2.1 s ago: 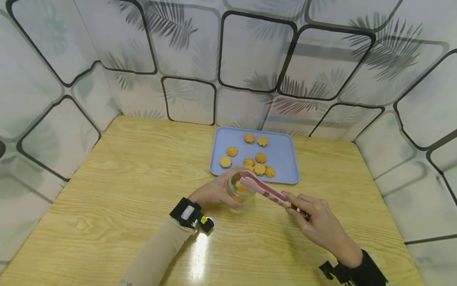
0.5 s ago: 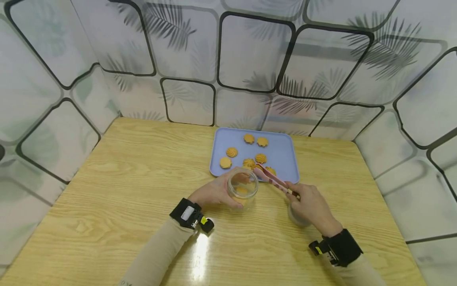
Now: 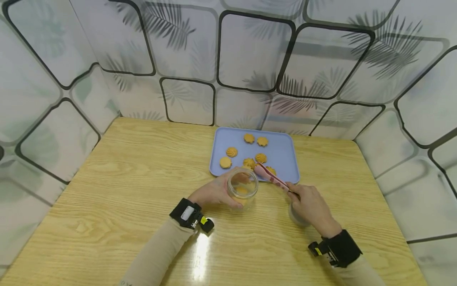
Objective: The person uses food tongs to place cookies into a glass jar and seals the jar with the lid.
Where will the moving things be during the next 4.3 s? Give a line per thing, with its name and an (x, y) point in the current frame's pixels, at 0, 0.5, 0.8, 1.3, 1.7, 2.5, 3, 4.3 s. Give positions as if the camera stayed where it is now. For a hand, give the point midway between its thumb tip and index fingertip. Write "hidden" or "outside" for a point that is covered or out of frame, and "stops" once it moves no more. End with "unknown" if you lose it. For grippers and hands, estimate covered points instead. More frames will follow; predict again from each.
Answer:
pink food tongs: (274, 180) (274, 180) (275, 179) (278, 178) (278, 181) (271, 194) (269, 193) (284, 182)
golden scalloped cookie: (258, 168) (258, 167) (257, 165) (258, 161) (255, 161) (244, 175) (239, 186) (239, 186)
right hand: (286, 188) (287, 188) (288, 189) (291, 188) (291, 193) (285, 204) (284, 201) (294, 191)

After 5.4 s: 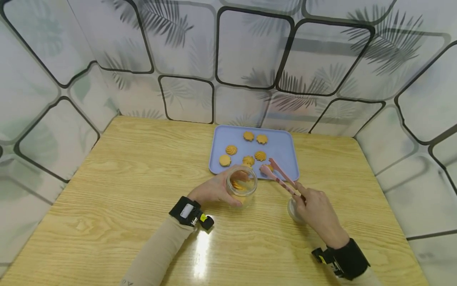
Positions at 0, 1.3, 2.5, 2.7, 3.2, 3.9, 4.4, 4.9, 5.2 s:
golden flower-shaped cookie: (269, 168) (260, 169) (266, 167) (266, 167) (259, 167) (257, 165) (260, 164) (260, 161) (259, 159)

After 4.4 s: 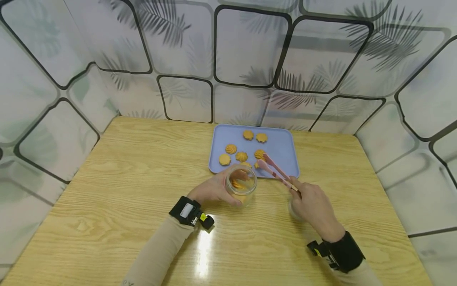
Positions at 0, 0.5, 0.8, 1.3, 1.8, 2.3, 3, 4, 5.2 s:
pink food tongs: (277, 172) (279, 171) (279, 169) (278, 169) (272, 182) (266, 191) (277, 170) (273, 160) (279, 166)
golden flower-shaped cookie: (259, 163) (260, 160) (258, 158) (255, 156) (247, 167) (240, 177) (242, 184) stops
right hand: (290, 183) (293, 183) (294, 183) (295, 186) (290, 198) (283, 206) (290, 185) (286, 168) (294, 176)

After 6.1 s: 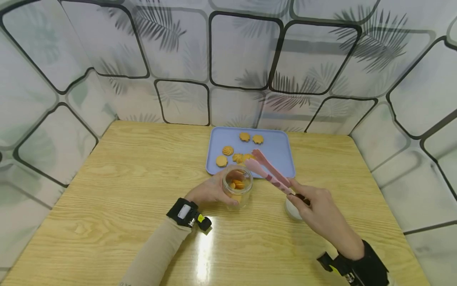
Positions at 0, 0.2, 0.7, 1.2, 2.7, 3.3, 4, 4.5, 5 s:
pink food tongs: (271, 174) (266, 181) (260, 189) (259, 189) (257, 176) (262, 175) (271, 167) (273, 165) (268, 177)
golden ridged cookie: (248, 158) (241, 166) (235, 175) (235, 176) (237, 185) stops
round golden cookie: hidden hidden hidden hidden (242, 165) (246, 164) (254, 154) (253, 150) (245, 159)
right hand: (287, 187) (282, 193) (277, 199) (275, 199) (266, 188) (273, 183) (284, 178) (287, 177) (282, 188)

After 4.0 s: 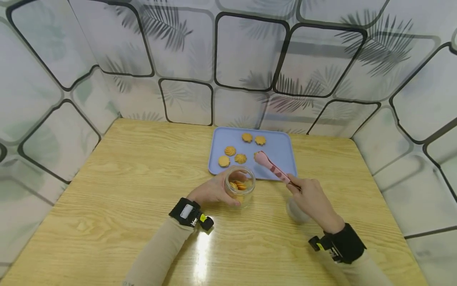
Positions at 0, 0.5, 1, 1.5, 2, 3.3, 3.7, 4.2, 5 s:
pink food tongs: (273, 168) (276, 166) (271, 178) (265, 186) (265, 188) (264, 157) (253, 162) (252, 163) (262, 164)
round golden cookie: (257, 155) (256, 150) (248, 159) (241, 170) (240, 172) (244, 186) stops
golden flower-shaped cookie: (241, 158) (241, 158) (241, 158) (241, 158) (241, 158) (241, 158) (241, 158) (242, 157) (250, 158)
right hand: (287, 179) (290, 178) (285, 189) (280, 197) (279, 199) (274, 167) (264, 170) (263, 170) (274, 171)

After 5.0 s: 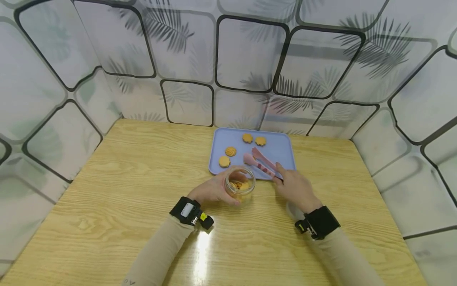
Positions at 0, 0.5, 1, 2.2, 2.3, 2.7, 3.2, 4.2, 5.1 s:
pink food tongs: (262, 164) (262, 166) (262, 166) (267, 166) (267, 166) (272, 166) (268, 161) (255, 156) (257, 158)
golden flower-shaped cookie: (251, 158) (251, 159) (250, 159) (253, 157) (253, 157) (243, 149) (243, 149) (243, 149) (246, 150)
right hand: (274, 171) (272, 172) (272, 173) (277, 174) (277, 174) (281, 174) (277, 169) (264, 160) (266, 164)

